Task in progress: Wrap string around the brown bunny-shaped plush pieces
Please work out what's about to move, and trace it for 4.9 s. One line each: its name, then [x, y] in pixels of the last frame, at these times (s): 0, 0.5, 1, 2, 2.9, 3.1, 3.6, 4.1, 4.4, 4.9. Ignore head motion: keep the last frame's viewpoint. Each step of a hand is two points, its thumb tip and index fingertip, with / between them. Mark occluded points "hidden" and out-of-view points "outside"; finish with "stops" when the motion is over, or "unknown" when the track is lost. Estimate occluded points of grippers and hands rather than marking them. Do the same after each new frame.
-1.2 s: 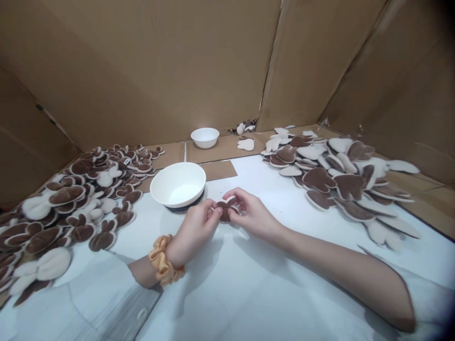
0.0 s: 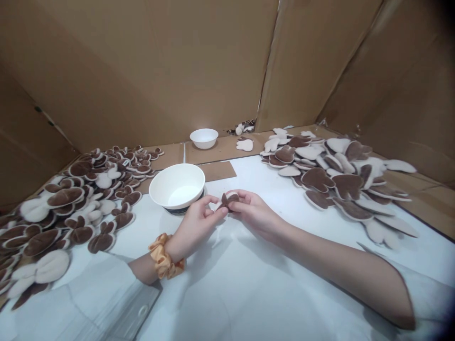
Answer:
left hand: [228, 209]/[223, 207] [225, 208]/[219, 214] [223, 208]/[219, 216] [221, 206]/[216, 216] [221, 207]/[215, 215] [222, 206]/[216, 214] [222, 204]/[223, 212] [214, 206]/[211, 210] [219, 211]/[219, 213] [224, 209]/[223, 216]
right hand: [227, 207]/[227, 198] [224, 209]/[226, 207] [232, 207]/[227, 208] [235, 205]/[228, 205] [227, 208]/[225, 203] [226, 210]/[222, 201] [231, 205]/[225, 193] [234, 208]/[226, 199] [231, 206]/[228, 199] [232, 198]/[233, 191]

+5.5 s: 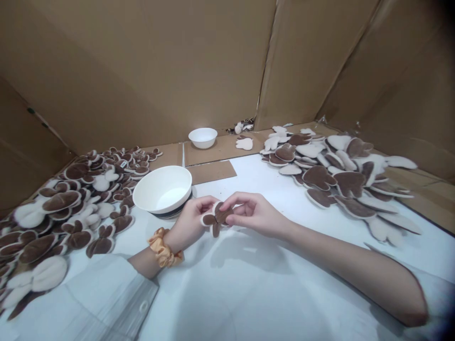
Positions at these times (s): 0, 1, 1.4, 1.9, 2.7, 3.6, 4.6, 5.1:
brown bunny-shaped plush piece: [218, 216] [226, 197] [230, 193] [233, 190] [229, 199] [235, 189] [263, 167] [243, 180]
white bowl with black band: [163, 192] [163, 192] [163, 192] [163, 192] [163, 192] [163, 192] [163, 192] [148, 202]
left hand: [224, 212]/[224, 215] [228, 221]/[229, 224] [217, 207]/[217, 209] [226, 219]/[228, 222] [196, 192]/[197, 192] [220, 219]/[227, 221] [212, 220]/[217, 230] [189, 230]/[190, 204]
right hand: [229, 219]/[222, 210] [232, 201]/[232, 192] [235, 196]/[238, 189] [237, 194]/[242, 187] [235, 203]/[239, 203] [239, 193]/[238, 181] [263, 170]/[261, 168] [244, 192]/[242, 173]

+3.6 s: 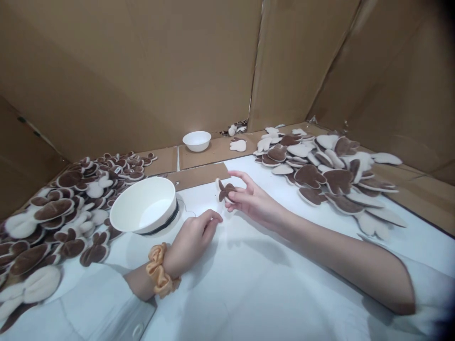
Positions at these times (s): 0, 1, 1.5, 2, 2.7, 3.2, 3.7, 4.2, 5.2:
brown bunny-shaped plush piece: [227, 191] [253, 168] [234, 182] [227, 200] [222, 212] [215, 207] [213, 217] [215, 222] [219, 205]
white bowl with black band: [144, 207] [144, 207] [139, 208] [174, 173] stops
left hand: [214, 221]/[221, 223] [206, 223]/[211, 232] [182, 233]/[183, 208] [177, 187]/[176, 189] [224, 212]/[222, 215] [215, 208]/[213, 217] [221, 216]/[219, 223] [225, 223]/[221, 231] [220, 214]/[221, 206]
right hand: [230, 195]/[230, 183] [253, 171]/[252, 170] [235, 194]/[234, 175] [229, 210]/[227, 195] [229, 213]/[232, 214] [231, 202]/[226, 204] [229, 213]/[222, 211] [227, 219]/[228, 225] [225, 207]/[227, 206]

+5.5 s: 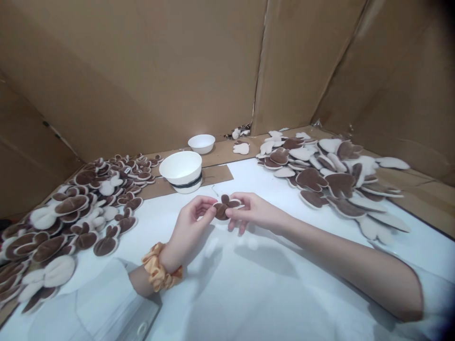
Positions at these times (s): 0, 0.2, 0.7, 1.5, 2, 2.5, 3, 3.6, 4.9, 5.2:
brown bunny-shaped plush piece: [225, 208] [225, 215] [225, 216] [221, 214] [221, 215] [219, 220] [223, 211] stops
left hand: [217, 207]/[217, 203] [220, 211]/[223, 212] [220, 204]/[222, 215] [222, 218]/[215, 202] [213, 211]/[211, 200] [215, 219]/[212, 204] [213, 213]/[213, 197] [219, 217]/[218, 209] [215, 215]/[216, 211] [218, 218]/[218, 204]
right hand: [224, 213]/[227, 211] [222, 213]/[227, 217] [224, 215]/[226, 219] [221, 219]/[225, 219] [220, 217]/[226, 217] [222, 229]/[223, 223] [228, 215]/[225, 206] [227, 215]/[225, 208] [226, 218]/[232, 215] [226, 217]/[226, 207]

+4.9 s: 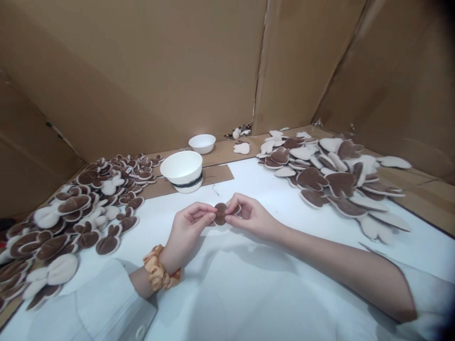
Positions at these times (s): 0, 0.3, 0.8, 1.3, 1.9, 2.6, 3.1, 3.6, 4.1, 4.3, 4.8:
left hand: [216, 214]/[217, 210] [218, 217]/[219, 203] [218, 217]/[215, 199] [220, 218]/[213, 197] [217, 217]/[209, 198] [214, 221]/[210, 202] [214, 217]/[212, 201] [218, 219]/[215, 205] [221, 220]/[221, 222] [219, 219]/[218, 219] [218, 218]/[216, 227]
right hand: [226, 217]/[232, 214] [227, 216]/[226, 206] [226, 219]/[223, 202] [224, 213]/[226, 208] [223, 214]/[231, 212] [222, 225]/[228, 216] [226, 216]/[231, 209] [221, 222]/[225, 215] [221, 218]/[227, 220] [224, 216]/[225, 216] [224, 216]/[227, 223]

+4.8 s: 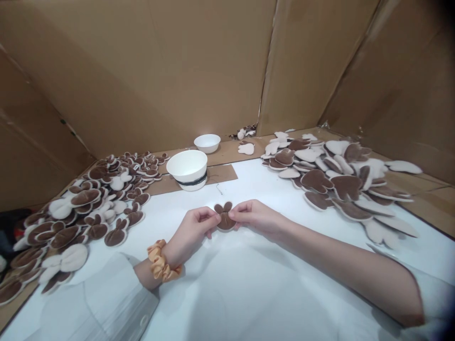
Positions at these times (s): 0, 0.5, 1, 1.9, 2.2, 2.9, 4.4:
left hand: [222, 216]/[220, 224] [216, 216]/[215, 222] [224, 218]/[219, 221] [220, 213]/[219, 213] [221, 214]/[217, 211] [218, 209]/[217, 207] [108, 202]/[107, 202]
right hand: [228, 213]/[231, 221] [229, 212]/[232, 218] [225, 221]/[229, 217] [227, 216]/[221, 207] [228, 220]/[221, 208] [228, 218]/[223, 204] [225, 221]/[225, 219]

